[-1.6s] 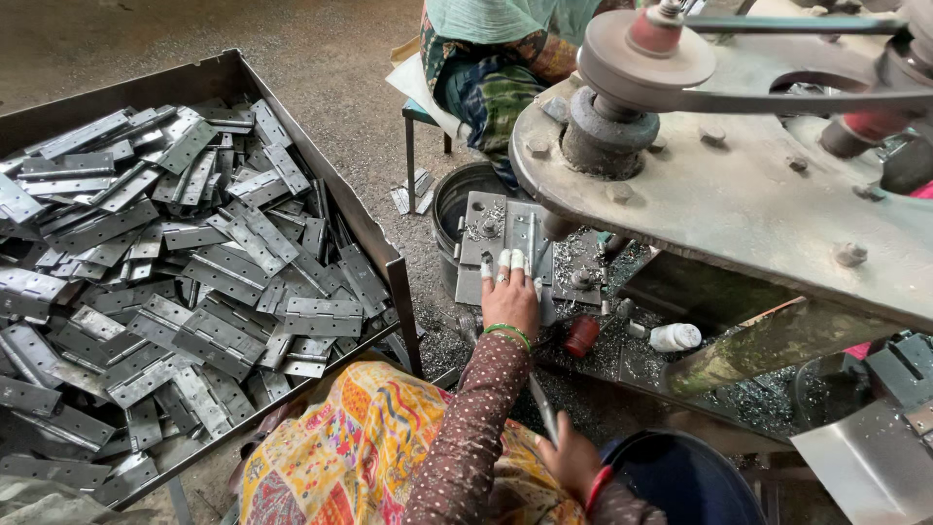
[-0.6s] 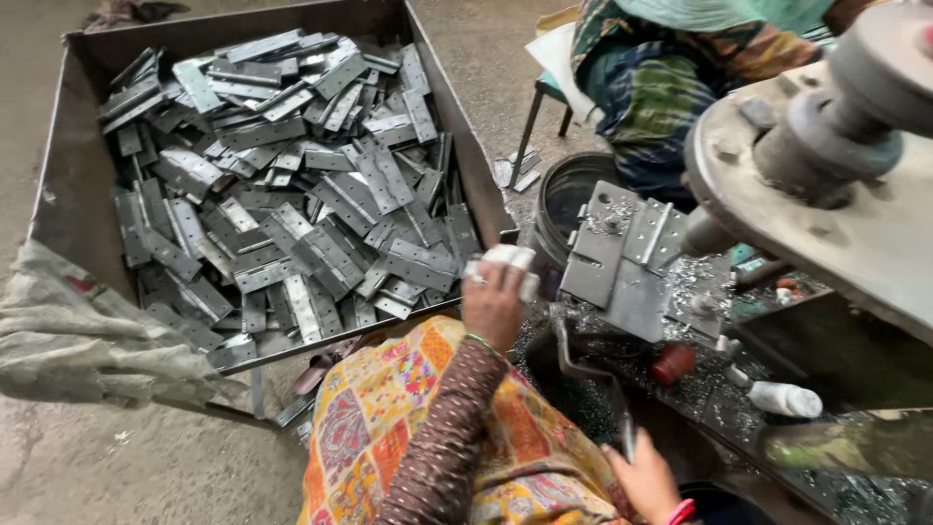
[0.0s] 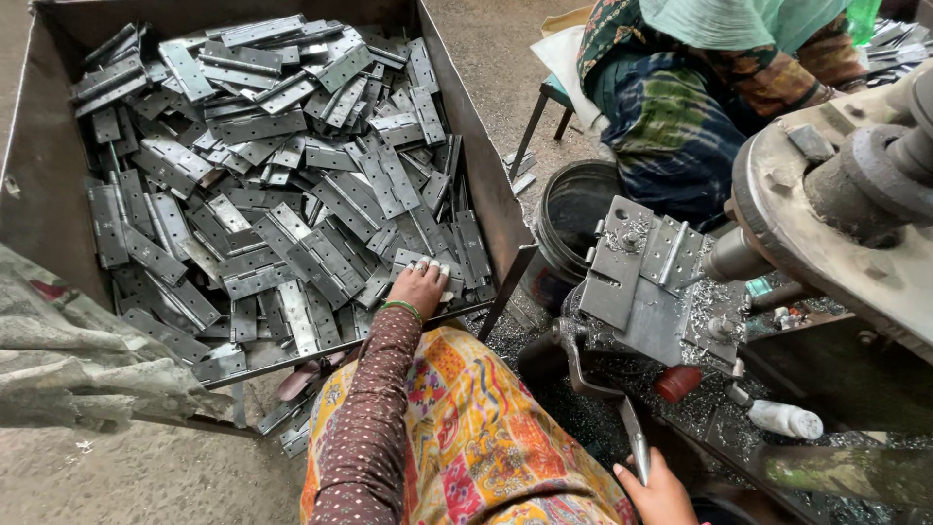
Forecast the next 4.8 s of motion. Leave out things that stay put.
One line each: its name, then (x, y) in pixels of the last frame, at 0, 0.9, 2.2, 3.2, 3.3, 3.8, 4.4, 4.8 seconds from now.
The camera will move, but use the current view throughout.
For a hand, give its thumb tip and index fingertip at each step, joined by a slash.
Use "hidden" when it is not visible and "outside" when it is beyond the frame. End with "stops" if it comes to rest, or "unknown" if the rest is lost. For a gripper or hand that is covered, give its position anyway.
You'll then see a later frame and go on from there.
bent metal lever handle: (633, 432) (633, 437) (608, 435) (606, 438) (608, 432) (622, 423) (608, 440) (605, 431)
steel hinge: (427, 271) (414, 285) (675, 312) (670, 300) (674, 295) (685, 260) (681, 280) (683, 254)
left hand: (439, 282)/(444, 264) (421, 298)/(432, 280) (650, 354)/(647, 319) (642, 330)/(638, 307) (643, 337)/(639, 310) (653, 318)/(649, 298) (647, 332)/(646, 306) (652, 293)/(648, 280)
right hand: (617, 467)/(634, 457) (619, 469)/(637, 462) (599, 469)/(633, 447) (593, 469)/(618, 449) (596, 470)/(628, 448) (608, 460)/(638, 438) (596, 468)/(629, 446) (595, 458)/(625, 440)

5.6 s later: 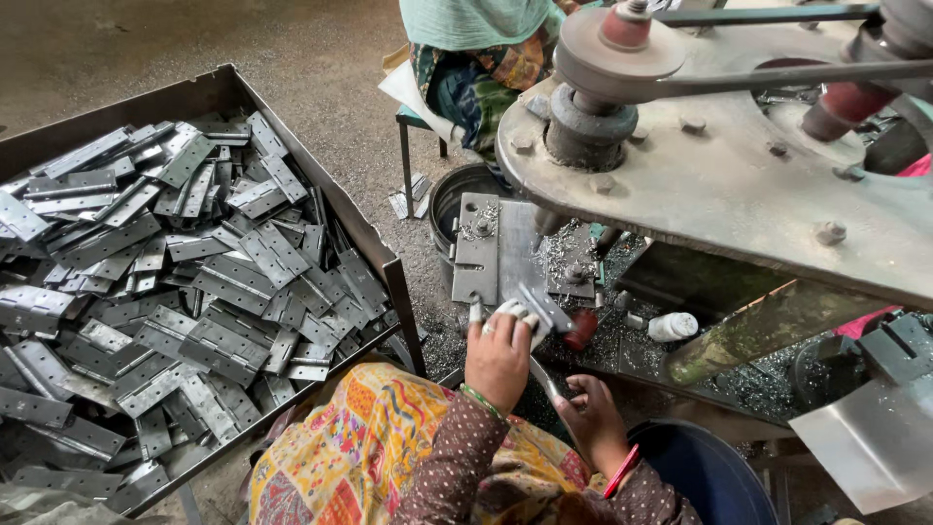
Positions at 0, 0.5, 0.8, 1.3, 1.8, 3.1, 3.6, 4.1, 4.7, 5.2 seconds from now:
bent metal lever handle: (544, 382) (551, 391) (554, 394) (546, 403) (540, 400) (546, 400) (561, 390) (561, 387) (551, 386) (551, 387)
steel hinge: (539, 309) (517, 270) (526, 282) (523, 278) (518, 258) (521, 223) stops
steel hinge: (362, 284) (362, 284) (362, 284) (362, 284) (362, 284) (362, 284) (342, 273) (347, 275) (494, 273) (525, 288)
left hand: (524, 328)/(523, 321) (512, 300)/(504, 269) (534, 328)/(517, 305) (524, 323)/(514, 296) (516, 306)/(510, 292) (517, 279)/(512, 271) (369, 297)/(344, 283) (362, 279)/(333, 267) (503, 304)/(495, 272) (542, 315)/(518, 297)
right hand: (560, 397)/(574, 379) (556, 417)/(572, 390) (552, 426)/(573, 390) (547, 445)/(571, 413) (537, 439)/(559, 412) (541, 432)/(563, 411) (556, 431)/(576, 408) (557, 422)/(575, 403) (545, 419)/(573, 407) (545, 421)/(573, 403)

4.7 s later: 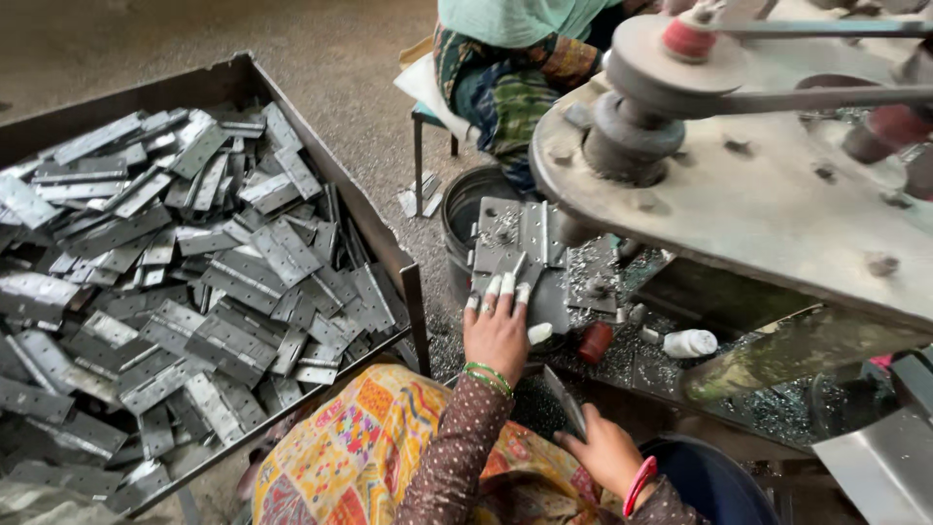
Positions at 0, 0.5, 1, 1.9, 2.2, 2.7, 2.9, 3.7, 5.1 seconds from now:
steel hinge: (518, 284) (546, 301) (543, 293) (543, 272) (541, 273) (541, 265) (544, 251) (540, 236) (529, 285)
left hand: (524, 316)/(517, 283) (563, 329)/(538, 309) (541, 322)/(533, 297) (541, 304)/(534, 285) (537, 301)/(530, 280) (538, 305)/(532, 283) (544, 290)/(538, 275) (536, 279)/(532, 273) (532, 306)/(504, 280)
right hand: (558, 434)/(586, 422) (558, 436)/(586, 418) (552, 439)/(579, 415) (554, 444)/(577, 420) (554, 436)/(578, 418) (553, 441)/(577, 415) (555, 435)/(576, 416) (544, 448)/(566, 425) (555, 442)/(581, 426)

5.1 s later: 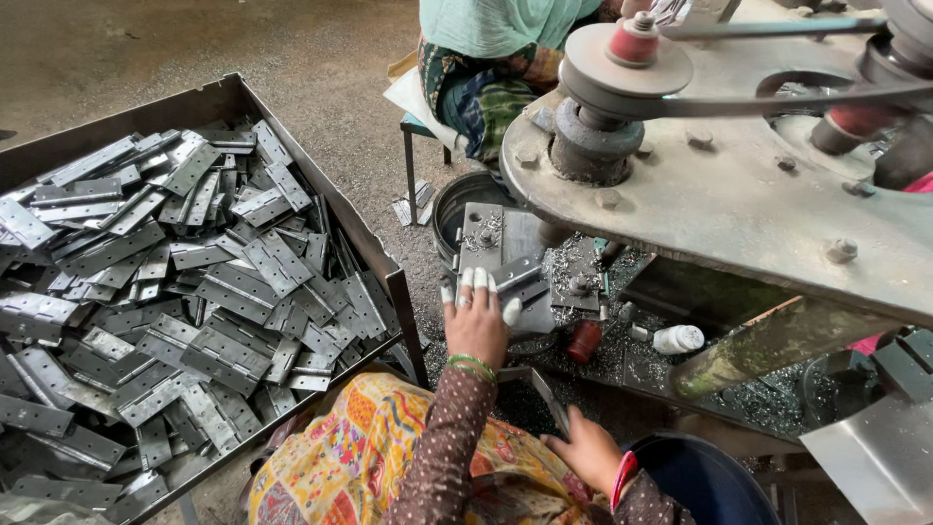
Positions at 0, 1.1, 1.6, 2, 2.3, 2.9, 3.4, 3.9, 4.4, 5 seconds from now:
steel hinge: (509, 281) (511, 241) (531, 284) (525, 261) (522, 263) (526, 243) (523, 240) (525, 230) stops
steel hinge: (363, 305) (363, 305) (363, 305) (363, 305) (363, 305) (363, 305) (363, 305) (363, 305) (354, 288) (352, 283)
left hand: (513, 303)/(486, 278) (491, 259)/(502, 219) (531, 318)/(522, 291) (529, 292)/(515, 269) (520, 301)/(512, 283) (526, 286)/(521, 276) (521, 290)/(518, 273) (500, 308)/(495, 284) (383, 294)/(353, 274) (363, 289)/(335, 277)

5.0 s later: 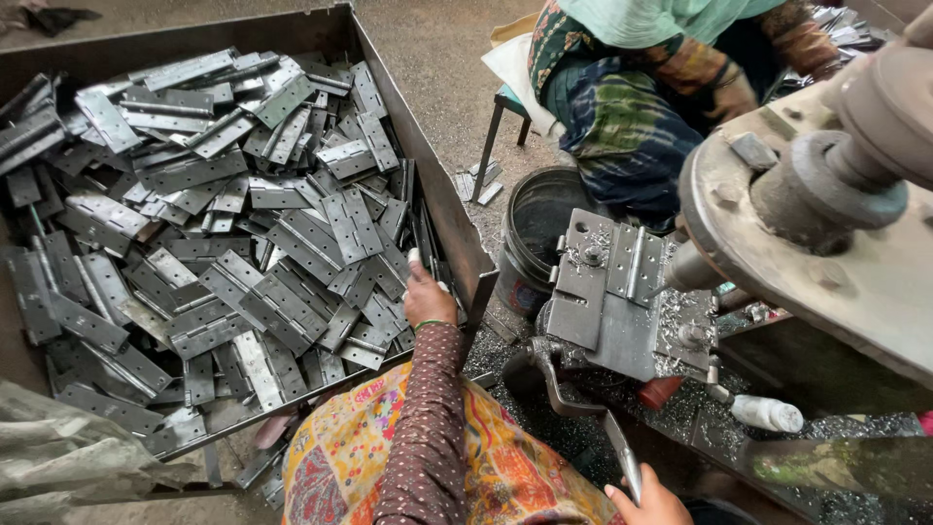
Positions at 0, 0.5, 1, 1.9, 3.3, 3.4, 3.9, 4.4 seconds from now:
bent metal lever handle: (621, 449) (616, 451) (623, 450) (601, 445) (602, 460) (609, 444) (620, 450) (618, 448)
steel hinge: (424, 274) (493, 326) (647, 350) (637, 303) (639, 279) (642, 279) (675, 388) (611, 313)
left hand: (432, 280)/(405, 262) (486, 325)/(458, 291) (650, 395)/(623, 353) (627, 335)/(620, 313) (622, 319)/(617, 303) (623, 333)/(619, 311) (654, 396)/(657, 382) (619, 356)/(592, 325)
right hand: (609, 489)/(629, 478) (605, 487)/(634, 480) (610, 492)/(639, 472) (595, 480)/(621, 460) (593, 487)/(621, 463) (603, 483)/(628, 471) stops

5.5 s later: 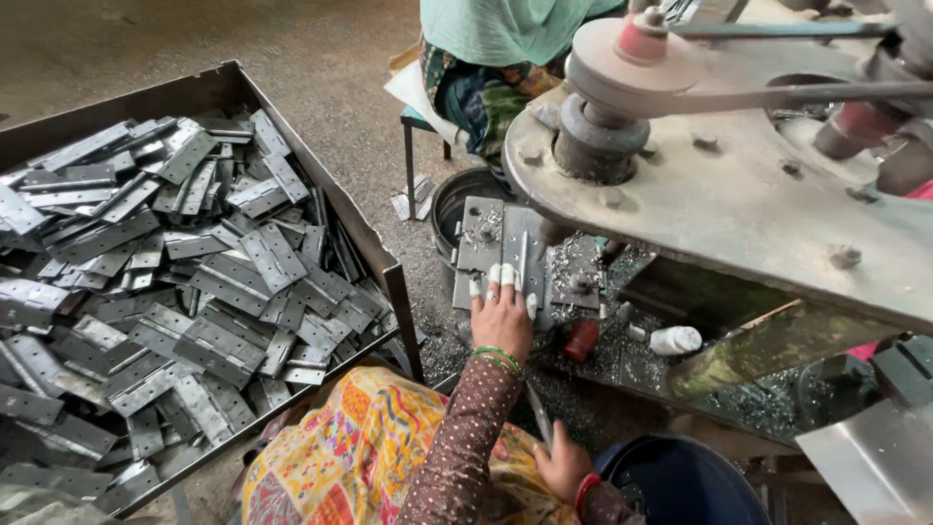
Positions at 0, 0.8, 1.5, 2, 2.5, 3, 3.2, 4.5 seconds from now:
bent metal lever handle: (539, 413) (548, 396) (556, 395) (566, 404) (563, 401) (551, 400) stops
steel hinge: (522, 264) (525, 241) (527, 231) (527, 231) (527, 231) (527, 231) (527, 231) hidden
steel hinge: (274, 255) (274, 255) (274, 255) (272, 241) (289, 270) (518, 314) (529, 303) (526, 265)
left hand: (519, 304)/(513, 285) (518, 295)/(516, 278) (396, 301)/(372, 290) (307, 256)/(279, 241) (281, 285)/(262, 273) (491, 326)/(474, 297) (523, 338)/(504, 306) (526, 302)/(518, 290)
right hand: (534, 444)/(555, 418) (543, 432)/(571, 405) (551, 437)/(571, 421) (548, 416)/(570, 407) (553, 437)/(573, 422) (543, 434)/(567, 425) (543, 436)/(569, 428) (546, 434)/(568, 410)

